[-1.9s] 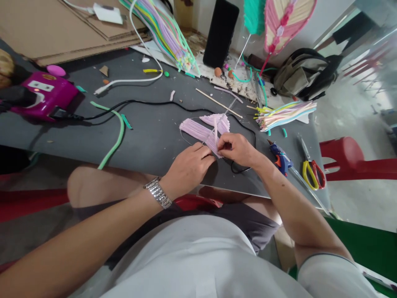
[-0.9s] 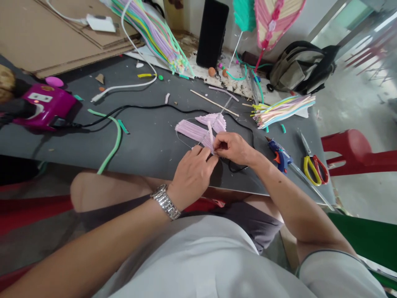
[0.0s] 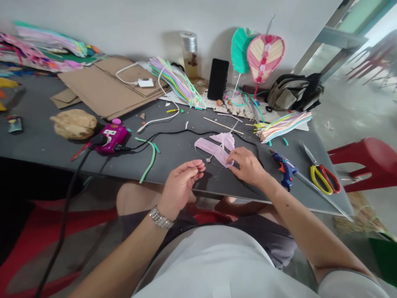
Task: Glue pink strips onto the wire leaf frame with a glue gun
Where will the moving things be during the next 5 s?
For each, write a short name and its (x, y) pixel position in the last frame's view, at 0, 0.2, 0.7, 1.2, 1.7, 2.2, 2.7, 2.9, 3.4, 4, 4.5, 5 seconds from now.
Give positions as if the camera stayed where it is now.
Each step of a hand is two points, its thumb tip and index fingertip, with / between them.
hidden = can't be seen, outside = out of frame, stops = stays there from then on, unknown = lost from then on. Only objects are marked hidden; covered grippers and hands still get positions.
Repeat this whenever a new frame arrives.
wire leaf frame with pink strips: (219, 148) (219, 148) (225, 135) (239, 146) (230, 182) (226, 181) (227, 183) (227, 184) (218, 181) (216, 187) (236, 209) (235, 217)
loose pink strip: (223, 150) (225, 145) (242, 117) hidden hidden hidden hidden hidden hidden hidden hidden hidden
left hand: (200, 168)/(200, 165) (202, 170)/(199, 166) (187, 162)/(184, 179) (214, 158)/(212, 148) (220, 174)/(216, 180) (216, 174)/(212, 180) (218, 177)/(212, 182) (218, 178)/(212, 182) (209, 177)/(206, 181) (207, 183)/(205, 181) (237, 193)/(244, 192) (237, 206)/(240, 210)
right hand: (231, 165)/(227, 164) (228, 165)/(228, 165) (250, 147)/(245, 150) (300, 145)/(288, 154) (271, 175)/(270, 172) (263, 182)/(266, 173) (264, 182)/(262, 175) (265, 183)/(267, 180) (286, 178)/(281, 195) (254, 185)/(248, 190) (242, 199)/(243, 203) (243, 207)/(242, 212)

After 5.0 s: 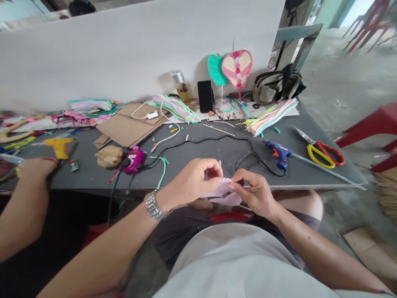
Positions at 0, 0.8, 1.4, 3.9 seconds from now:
wire leaf frame with pink strips: (223, 192) (223, 197) (222, 183) (213, 170)
left hand: (222, 182)/(224, 184) (227, 183)/(229, 186) (166, 166)/(166, 187) (205, 190)/(206, 194)
right hand: (229, 183)/(233, 190) (231, 186)/(236, 192) (242, 170)/(248, 175) (307, 152)/(320, 146)

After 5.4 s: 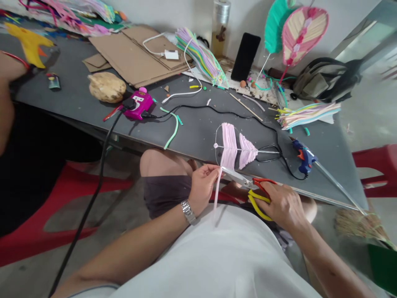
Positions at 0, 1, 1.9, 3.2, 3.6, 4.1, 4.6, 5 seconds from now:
wire leaf frame with pink strips: (236, 150) (233, 151) (231, 151) (227, 152) (226, 153) (254, 120) (246, 124) (241, 131)
yellow and red scissors: (254, 190) (259, 183) (264, 124) (268, 126) stops
loose pink strip: (218, 187) (242, 147) (242, 147) (232, 146) (271, 166) (301, 174) (286, 182) (310, 178)
left hand: (224, 168)/(220, 171) (220, 168)/(218, 171) (214, 169)/(213, 173) (210, 167)/(209, 170) (206, 164)/(204, 169) (211, 154)/(207, 153) (260, 144)/(255, 147) (250, 149)/(241, 142)
right hand: (253, 195)/(258, 187) (256, 185)/(263, 183) (264, 126)/(270, 126) (245, 145)/(244, 149) (258, 160)/(258, 159) (267, 160)/(266, 167) (250, 166)/(248, 173) (277, 171)/(271, 170)

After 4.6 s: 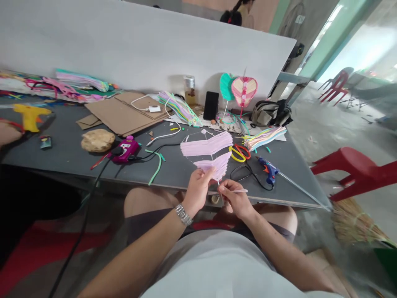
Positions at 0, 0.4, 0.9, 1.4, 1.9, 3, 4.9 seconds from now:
wire leaf frame with pink strips: (211, 154) (208, 159) (220, 172) (218, 182) stops
loose pink strip: (238, 191) (248, 185) (214, 176) (212, 179) (225, 184) (226, 187) (212, 186)
left hand: (219, 167)/(221, 170) (215, 172)/(211, 167) (224, 187)/(221, 181) (215, 180)/(219, 181) (212, 180)/(214, 181) (221, 188)/(216, 189) (218, 187)/(213, 188)
right hand: (219, 186)/(222, 192) (240, 186)/(237, 185) (225, 178)/(220, 181) (220, 186)/(216, 186) (245, 194)/(244, 192) (241, 190)/(241, 194) (229, 192)/(224, 194)

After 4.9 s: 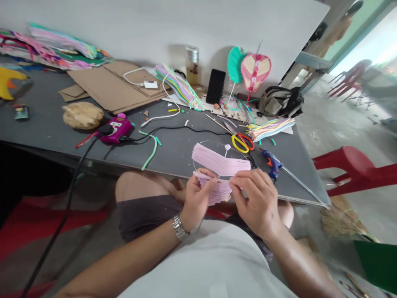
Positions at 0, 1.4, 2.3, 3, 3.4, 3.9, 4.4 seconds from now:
wire leaf frame with pink strips: (219, 171) (231, 163) (228, 184) (226, 191) (224, 190) (223, 189) (222, 170)
loose pink strip: (214, 179) (222, 164) (218, 189) (212, 195) (212, 194) (212, 196) (214, 180)
left hand: (219, 178)/(213, 178) (233, 167)/(229, 173) (224, 175)/(221, 173) (227, 177)/(220, 179) (224, 178)/(219, 180) (222, 179)/(217, 180) (217, 168)/(208, 169)
right hand: (231, 185)/(225, 186) (233, 177)/(231, 184) (231, 162)/(227, 168) (227, 167)/(223, 171) (224, 168)/(220, 175) (223, 169)/(222, 175) (230, 160)/(228, 159)

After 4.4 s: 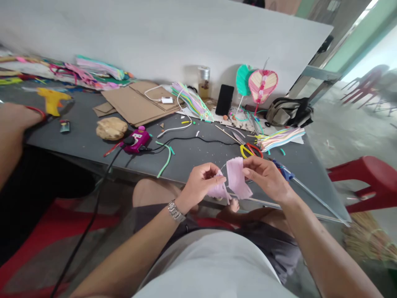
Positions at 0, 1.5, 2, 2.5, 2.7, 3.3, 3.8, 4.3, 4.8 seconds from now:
wire leaf frame with pink strips: (231, 180) (240, 200) (214, 195) (213, 196) (217, 197) (218, 197) (220, 201) (220, 203) (214, 200)
loose pink strip: (225, 190) (216, 200) (221, 181) (223, 183) (226, 184) (227, 184) (229, 187) (230, 190) hidden
left hand: (227, 179)/(219, 179) (235, 186)/(227, 184) unknown
right hand: (239, 172)/(238, 170) (230, 178)/(231, 181) (223, 175)/(222, 176) (226, 186)/(226, 185) (228, 185)/(227, 181) (229, 185)/(225, 180) (229, 187)/(225, 183) (231, 190)/(228, 188) (282, 177)/(282, 180)

